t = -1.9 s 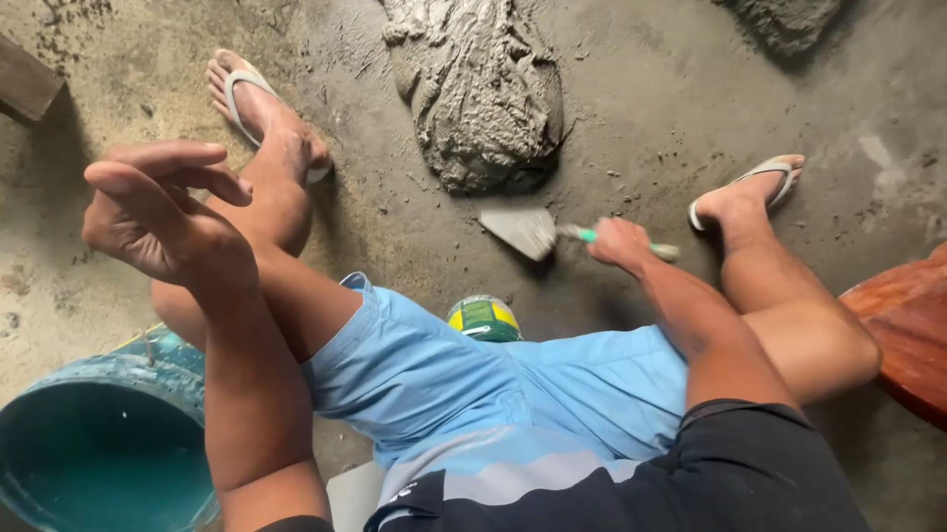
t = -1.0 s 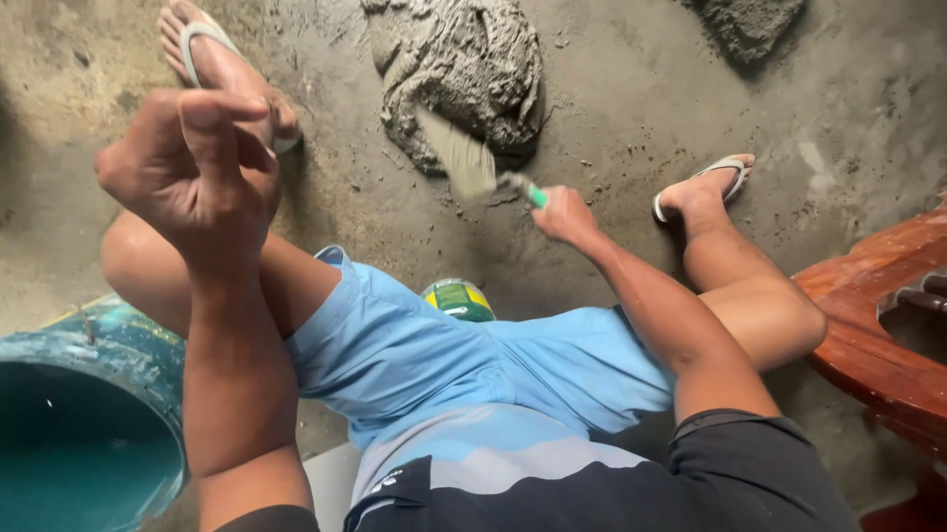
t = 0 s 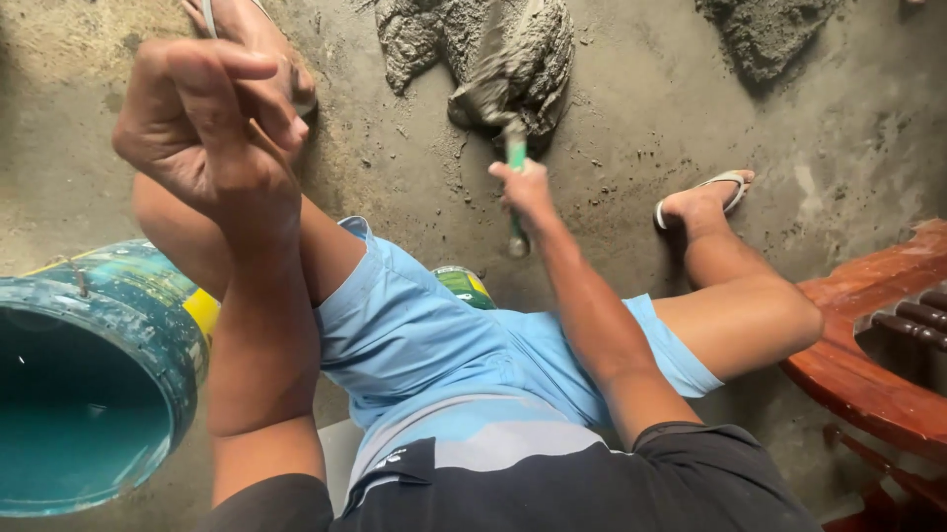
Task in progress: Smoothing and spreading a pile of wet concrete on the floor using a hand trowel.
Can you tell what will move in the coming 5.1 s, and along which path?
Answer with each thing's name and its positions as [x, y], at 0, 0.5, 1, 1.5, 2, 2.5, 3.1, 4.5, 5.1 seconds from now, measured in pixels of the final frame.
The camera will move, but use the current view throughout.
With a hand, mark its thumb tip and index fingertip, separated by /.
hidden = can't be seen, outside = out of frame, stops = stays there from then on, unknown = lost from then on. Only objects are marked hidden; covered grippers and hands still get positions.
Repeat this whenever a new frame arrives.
hand trowel with green handle: [512, 130] [393, 106] [508, 112] [576, 107] [594, 140] [500, 163] [604, 156] [594, 169] [506, 158]
left hand: [190, 69]/[256, 84] [179, 64]/[237, 91] [179, 82]/[242, 98] [194, 74]/[255, 105] [226, 81]/[292, 109] [279, 97]/[323, 122] [330, 97]/[350, 121] [345, 106]/[359, 125] [301, 91]/[331, 120]
right hand: [497, 170]/[503, 172] [383, 151]/[389, 140] [494, 138]/[500, 144] [561, 153]/[565, 147] [582, 158]/[578, 167] [510, 185]/[523, 200] [614, 175]/[613, 195] [611, 178]/[611, 210] [518, 162]/[524, 201]

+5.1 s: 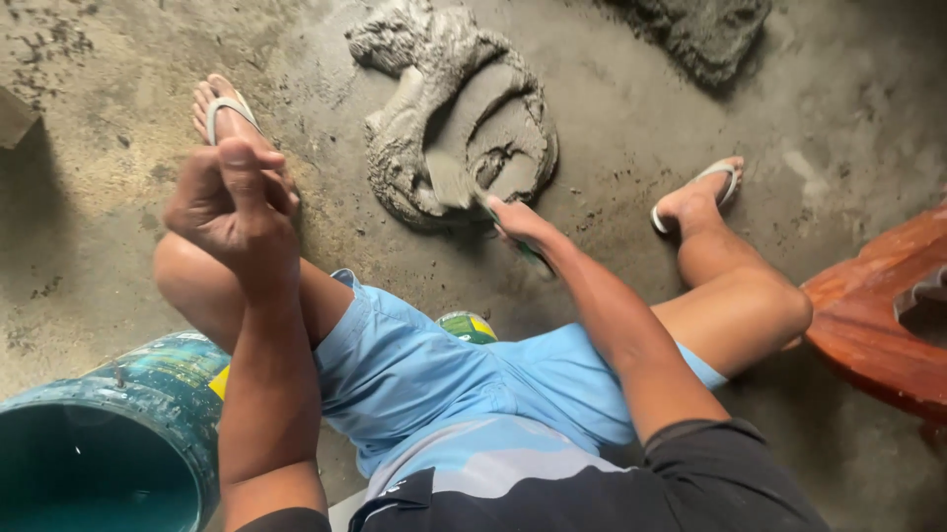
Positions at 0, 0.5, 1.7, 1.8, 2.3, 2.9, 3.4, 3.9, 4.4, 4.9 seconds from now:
hand trowel with green handle: [479, 198] [534, 156] [519, 176] [480, 186] [542, 163] [469, 194] [527, 119] [475, 195] [518, 183] [478, 210]
left hand: [233, 148]/[268, 169] [94, 145]/[178, 140] [96, 125]/[162, 140] [118, 121]/[182, 133] [107, 134]/[158, 142] [75, 133]/[139, 131] [91, 124]/[153, 131] [105, 128]/[163, 137] [91, 132]/[149, 139] [69, 136]/[136, 140]
right hand: [492, 199]/[504, 232] [545, 152]/[528, 180] [518, 187]/[531, 194] [489, 207]/[500, 209] [546, 178]/[549, 197] [485, 191]/[491, 214] [531, 116]/[525, 135] [490, 207]/[508, 220] [523, 195]/[538, 200] [488, 206]/[490, 233]

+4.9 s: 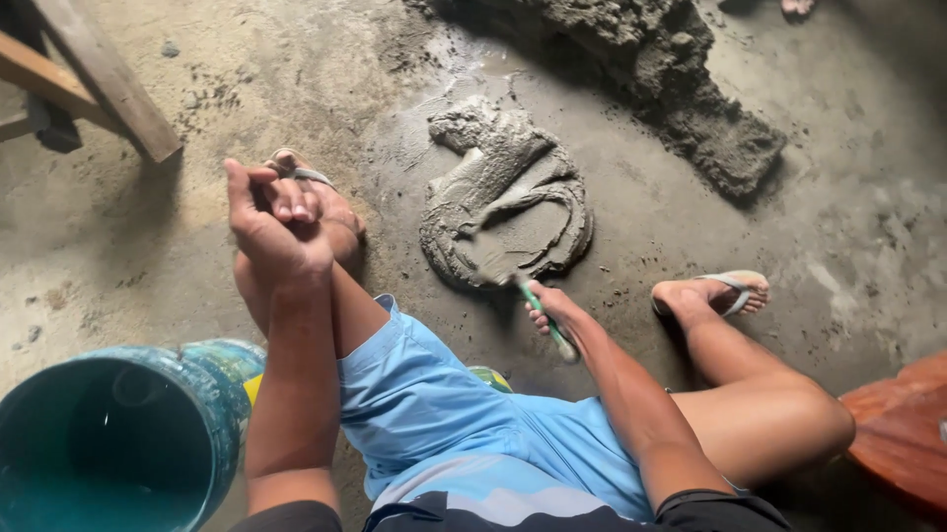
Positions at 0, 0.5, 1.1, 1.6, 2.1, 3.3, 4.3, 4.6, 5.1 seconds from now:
hand trowel with green handle: [521, 282] [571, 253] [597, 235] [521, 259] [563, 253] [629, 318] [534, 264] [597, 256] [598, 224]
left hand: [221, 167]/[266, 178] [212, 175]/[251, 191] [219, 187]/[257, 197] [248, 178]/[286, 186] [305, 165]/[336, 180] [308, 189]/[326, 219] [333, 172]/[352, 183] [339, 174]/[366, 183] [303, 163]/[328, 177]
right hand: [531, 280]/[528, 305] [580, 255]/[564, 276] [607, 236]/[591, 252] [524, 264]/[529, 292] [562, 292]/[563, 285] [602, 335]/[598, 344] [543, 302]/[543, 293] [602, 294]/[599, 285] [592, 254]/[599, 259]

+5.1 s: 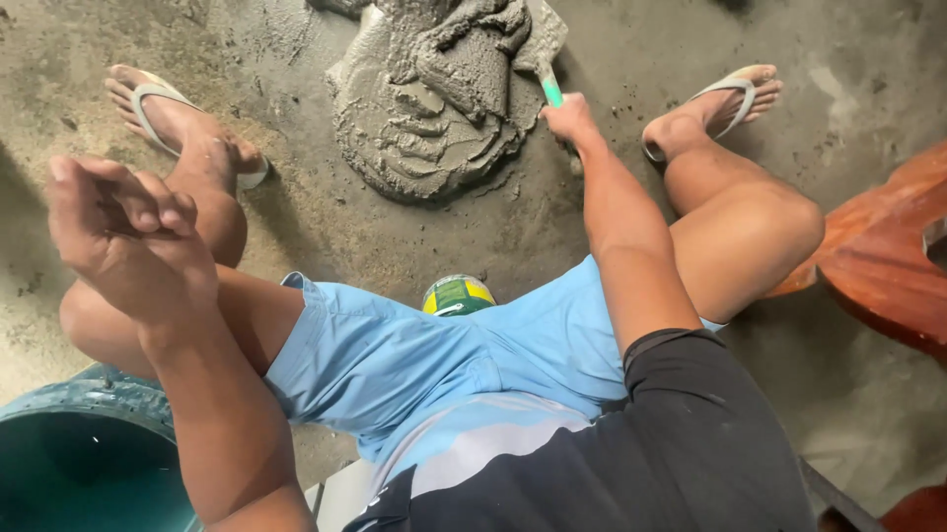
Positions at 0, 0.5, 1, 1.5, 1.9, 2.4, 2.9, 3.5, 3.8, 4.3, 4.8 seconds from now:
hand trowel with green handle: [545, 71] [474, 97] [502, 125] [564, 87] [517, 124] [494, 163] [524, 116] [482, 107] [463, 209] [412, 182] [431, 149]
left hand: [47, 178]/[106, 179] [50, 170]/[129, 174] [45, 184]/[151, 172] outside/[64, 200] [17, 206]/[116, 182] outside/[94, 200] outside/[54, 207] outside/[38, 212] outside/[20, 218] outside/[24, 218] outside/[3, 208]
right hand: [544, 112]/[554, 116] [508, 145]/[503, 138] [536, 174]/[533, 163] [562, 141]/[565, 133] [525, 175]/[526, 166] [482, 209]/[487, 204] [520, 171]/[522, 165] [522, 154]/[516, 143] [507, 230]/[515, 230] [427, 214]/[443, 218] [423, 184]/[436, 186]

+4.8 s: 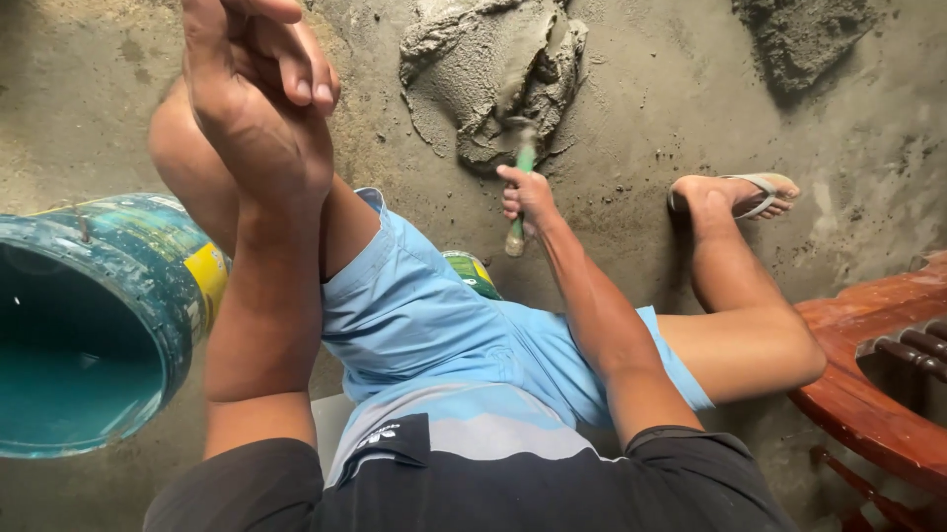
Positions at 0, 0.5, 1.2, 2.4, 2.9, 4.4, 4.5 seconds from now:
hand trowel with green handle: [525, 142] [432, 138] [465, 152] [559, 136] [538, 137] [555, 121] [553, 122]
left hand: [191, 6]/[293, 23] [154, 13]/[262, 29] [140, 23]/[247, 35] outside/[305, 36] outside/[340, 23] outside/[325, 17] outside/[327, 16]
right hand: [503, 170]/[511, 177] [426, 175]/[433, 181] [458, 192]/[466, 200] [531, 155]/[554, 169] [518, 170]/[536, 179] [540, 132]/[553, 154] [538, 136]/[551, 158]

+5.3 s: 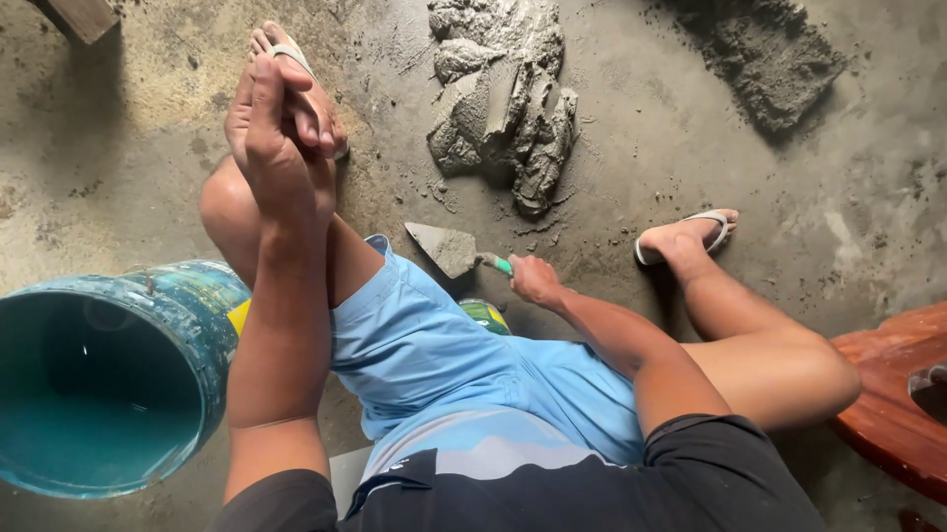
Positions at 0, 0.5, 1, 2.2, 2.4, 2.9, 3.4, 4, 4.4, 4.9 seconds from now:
hand trowel with green handle: [478, 257] [489, 169] [565, 147] [599, 250] [607, 239] [551, 163] [579, 150] [529, 169] [486, 214] [535, 151]
left hand: [256, 68]/[297, 87] [259, 73]/[294, 93] [238, 83]/[283, 104] [292, 76]/[321, 86] [297, 82]/[330, 92] [309, 77]/[330, 92] [301, 78]/[324, 96] [289, 71]/[316, 92] [281, 83]/[305, 98] [276, 78]/[301, 96]
right hand: [515, 272]/[515, 274] [490, 200]/[503, 202] [551, 175]/[560, 181] [638, 262]/[645, 256] [643, 248]/[649, 244] [604, 179]/[594, 176] [564, 165]/[583, 177] [525, 206]/[536, 209] [511, 248]/[511, 244] [533, 164]/[541, 185]

